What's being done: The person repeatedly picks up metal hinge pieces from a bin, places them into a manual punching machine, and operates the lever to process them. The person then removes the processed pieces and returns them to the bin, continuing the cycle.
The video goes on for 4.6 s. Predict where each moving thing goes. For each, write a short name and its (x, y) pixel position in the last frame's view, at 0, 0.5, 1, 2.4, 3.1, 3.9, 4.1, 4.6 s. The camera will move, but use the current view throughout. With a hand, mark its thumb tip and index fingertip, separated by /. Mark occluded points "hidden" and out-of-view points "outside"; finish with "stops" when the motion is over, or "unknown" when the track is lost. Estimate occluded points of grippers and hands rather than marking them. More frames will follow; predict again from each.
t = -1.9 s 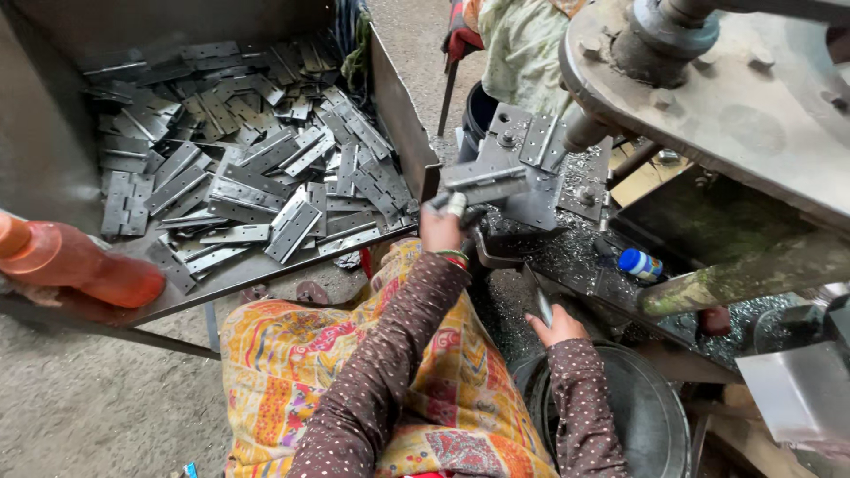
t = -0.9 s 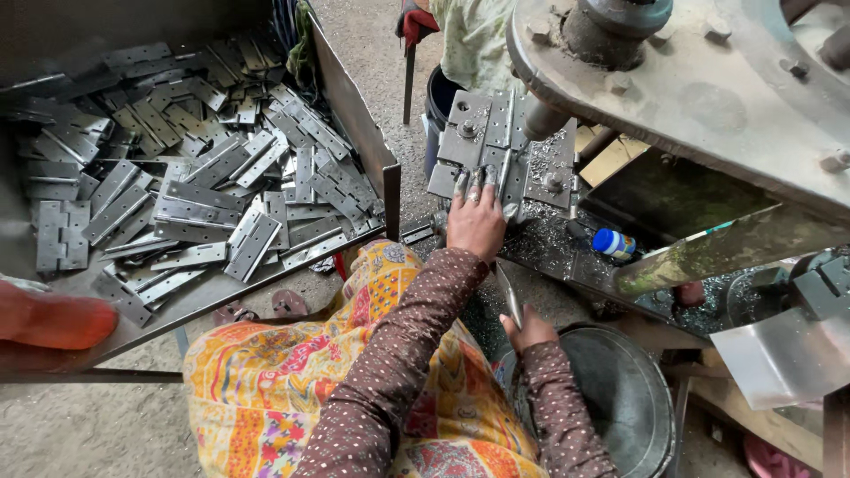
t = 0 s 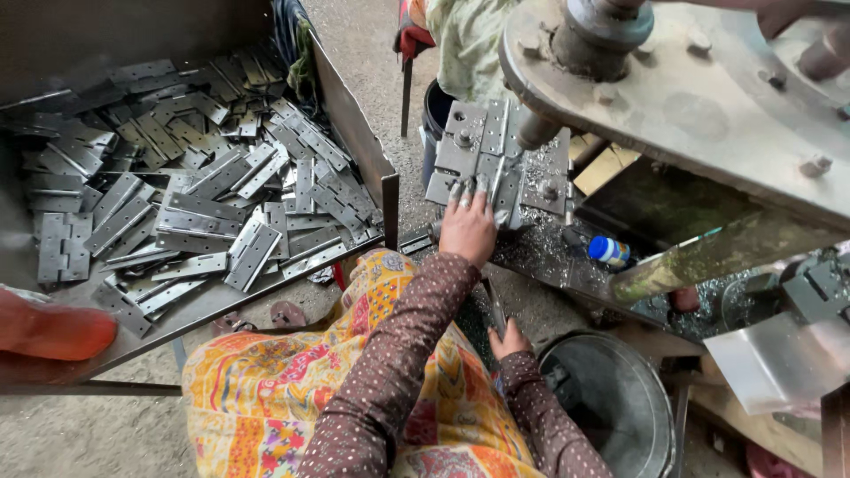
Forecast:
metal machine lever handle: (494, 309) (494, 307) (501, 301) (500, 300) (516, 290) (520, 289) (516, 292) (498, 303)
steel butt hinge: (495, 183) (496, 162) (501, 149) (507, 125) (513, 220) (501, 200) (501, 180) (498, 179)
left hand: (485, 215)/(480, 206) (488, 197)/(483, 188) (496, 179)/(492, 175) (492, 163)/(491, 165) (499, 227)/(501, 216) (505, 237)/(492, 203) (501, 201)/(493, 189) (490, 209)/(488, 194)
right hand: (489, 325)/(507, 325) (491, 324)/(510, 318) (499, 318)/(518, 315) (490, 318)/(504, 317) (524, 302)/(538, 293) (514, 305)/(531, 298) (512, 309)/(530, 299) (496, 320)/(510, 319)

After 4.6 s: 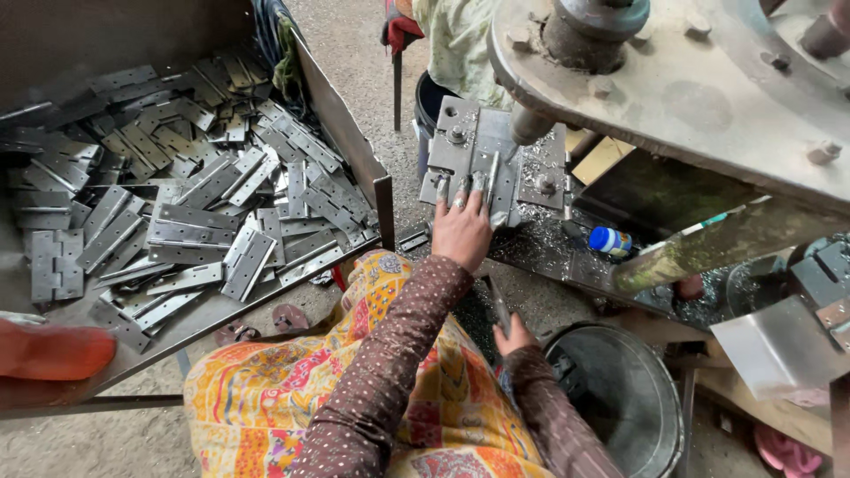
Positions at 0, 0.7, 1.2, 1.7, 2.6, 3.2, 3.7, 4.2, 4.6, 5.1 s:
metal machine lever handle: (498, 307) (507, 303) (498, 311) (503, 310) (525, 282) (526, 276) (518, 285) (516, 292) stops
steel butt hinge: (491, 182) (491, 165) (496, 152) (500, 131) (500, 123) stops
steel butt hinge: (247, 263) (247, 263) (247, 263) (247, 263) (228, 257) (230, 250) (328, 223) (487, 198) (489, 182) (492, 186)
left hand: (483, 214)/(480, 199) (482, 203)/(480, 191) (485, 195)/(485, 189) (485, 179)/(484, 179) (268, 243)/(223, 227) (252, 245)/(255, 240) (357, 232)/(361, 227) (475, 246)/(479, 214) (491, 219)/(482, 210) (482, 218)/(480, 207)
right hand: (496, 324)/(511, 322) (501, 321)/(521, 323) (493, 327)/(509, 326) (496, 324)/(512, 323) (520, 308)/(532, 312) (517, 306)/(529, 308) (511, 311)/(525, 315) (510, 318)/(526, 317) (511, 323)/(531, 323) (508, 321)/(525, 317)

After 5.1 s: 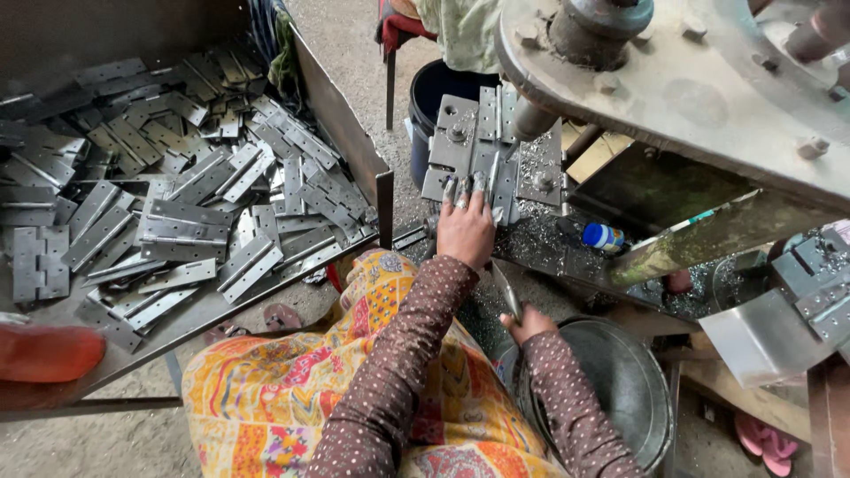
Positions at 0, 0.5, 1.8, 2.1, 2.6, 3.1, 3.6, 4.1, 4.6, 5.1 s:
steel butt hinge: (493, 183) (493, 181) (491, 166) (497, 145) (497, 130) (500, 133) (527, 223) (484, 163) (463, 191) (491, 174)
left hand: (482, 215)/(479, 204) (484, 210)/(478, 201) (484, 203)/(480, 195) (490, 180)/(486, 169) (488, 169)/(486, 166) (489, 174)/(487, 175) (517, 247)/(517, 237) (504, 163)/(495, 159) (485, 228)/(458, 193) (492, 201)/(482, 187)
right hand: (502, 318)/(519, 314) (501, 315)/(518, 311) (491, 325)/(506, 324) (495, 317)/(509, 319) (501, 320)/(517, 327) (500, 317)/(512, 318) (502, 307)/(522, 306) (503, 312)/(521, 313) (502, 313)/(521, 314) (497, 315)/(510, 319)

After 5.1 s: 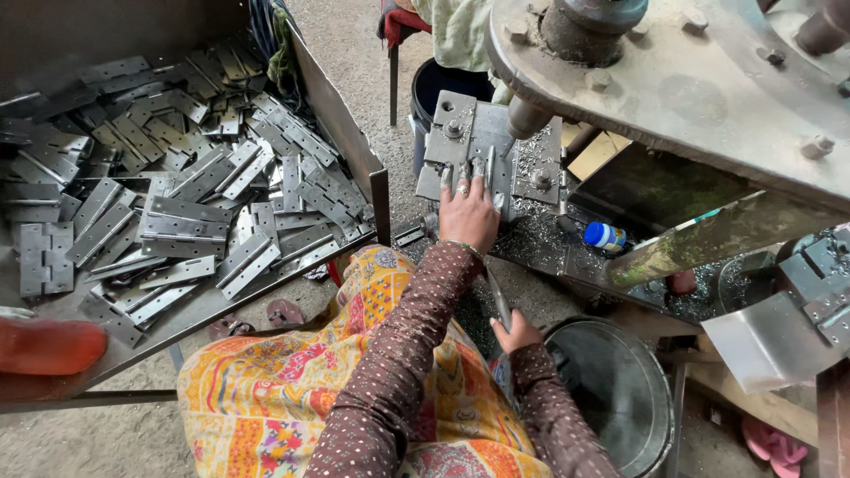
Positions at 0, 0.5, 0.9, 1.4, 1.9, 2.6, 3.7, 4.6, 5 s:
metal machine lever handle: (498, 299) (502, 289) (491, 306) (491, 306) (493, 308) (491, 304) (511, 283) (505, 292) (503, 291)
steel butt hinge: (487, 177) (487, 180) (488, 183) (487, 163) (492, 150) (495, 133) (491, 126) stops
steel butt hinge: (247, 267) (247, 267) (247, 267) (247, 267) (247, 267) (247, 267) (232, 252) (477, 200) (485, 183)
left hand: (488, 203)/(478, 189) (486, 208)/(477, 196) (482, 214)/(476, 202) (482, 200)/(476, 191) (490, 187)/(484, 181) (482, 175)/(481, 164) (247, 271)/(247, 259) (490, 230)/(454, 191) (492, 214)/(479, 195)

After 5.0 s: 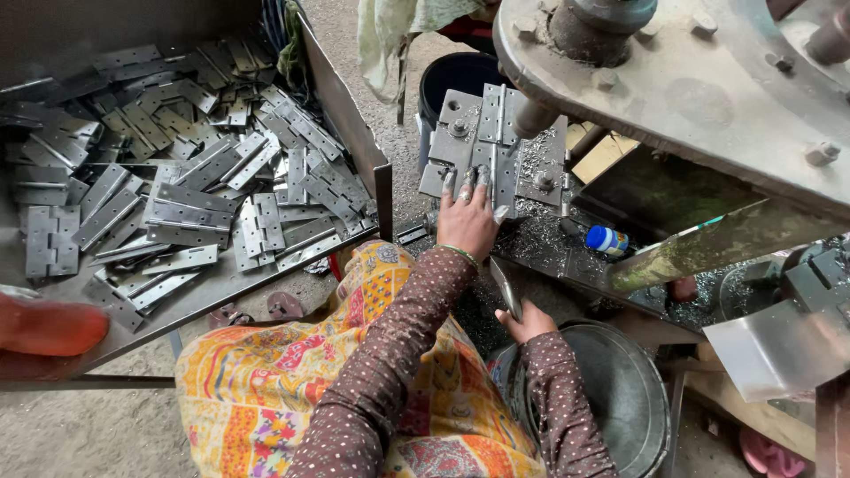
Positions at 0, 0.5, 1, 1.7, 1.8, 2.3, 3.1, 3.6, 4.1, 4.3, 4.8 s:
metal machine lever handle: (506, 289) (491, 302) (495, 302) (493, 305) (500, 304) (494, 299) (513, 289) stops
steel butt hinge: (491, 178) (491, 177) (495, 158) (499, 145) (498, 147) (503, 122) (500, 202) (461, 171) (498, 182) stops
left hand: (498, 209)/(485, 190) (480, 211)/(480, 195) (486, 195)/(483, 184) (486, 191)/(485, 181) (487, 187)/(486, 173) (487, 164)/(487, 163) (505, 211)/(501, 199) (484, 186)/(483, 162) (494, 218)/(487, 195) (490, 207)/(485, 191) (487, 213)/(482, 200)
right hand: (499, 314)/(518, 315) (487, 320)/(499, 321) (488, 319)/(504, 316) (484, 319)/(498, 317) (492, 323)/(508, 327) (485, 314)/(501, 307) (504, 308)/(522, 313) (504, 309)/(522, 313) (503, 311)/(522, 315) (499, 316)/(514, 318) (499, 316)/(514, 314)

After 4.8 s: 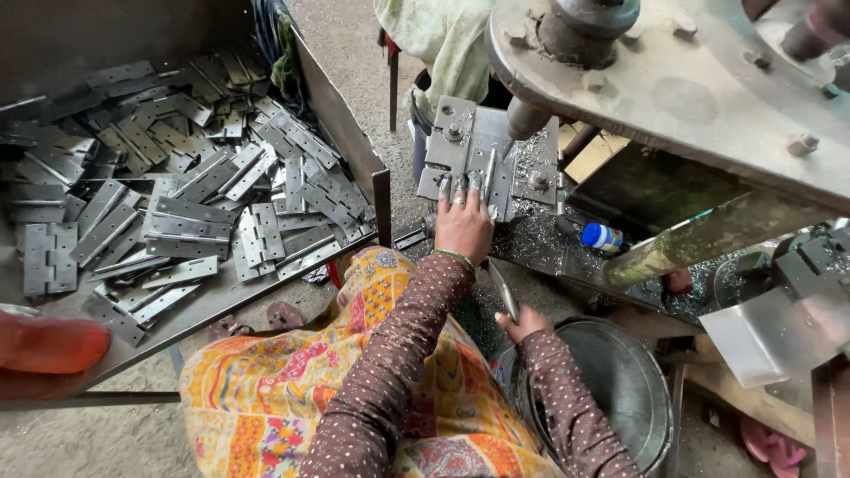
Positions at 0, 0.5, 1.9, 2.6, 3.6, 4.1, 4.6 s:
metal machine lever handle: (503, 291) (487, 305) (504, 288) (515, 280) (518, 272) (514, 276) (504, 282)
steel butt hinge: (487, 179) (483, 181) (489, 136) (493, 120) stops
steel butt hinge: (260, 235) (260, 235) (260, 235) (260, 235) (257, 231) (249, 244) (372, 205)
left hand: (480, 214)/(474, 202) (479, 216)/(472, 204) (478, 182)/(477, 177) (389, 221)/(385, 198) (265, 247)/(243, 261) (249, 267)/(236, 259) (380, 232)/(386, 210)
right hand: (496, 317)/(511, 315) (484, 319)/(500, 314) (497, 317)/(520, 320) (506, 307)/(524, 306) (510, 299)/(522, 308) (507, 300)/(520, 307) (498, 307)/(516, 309)

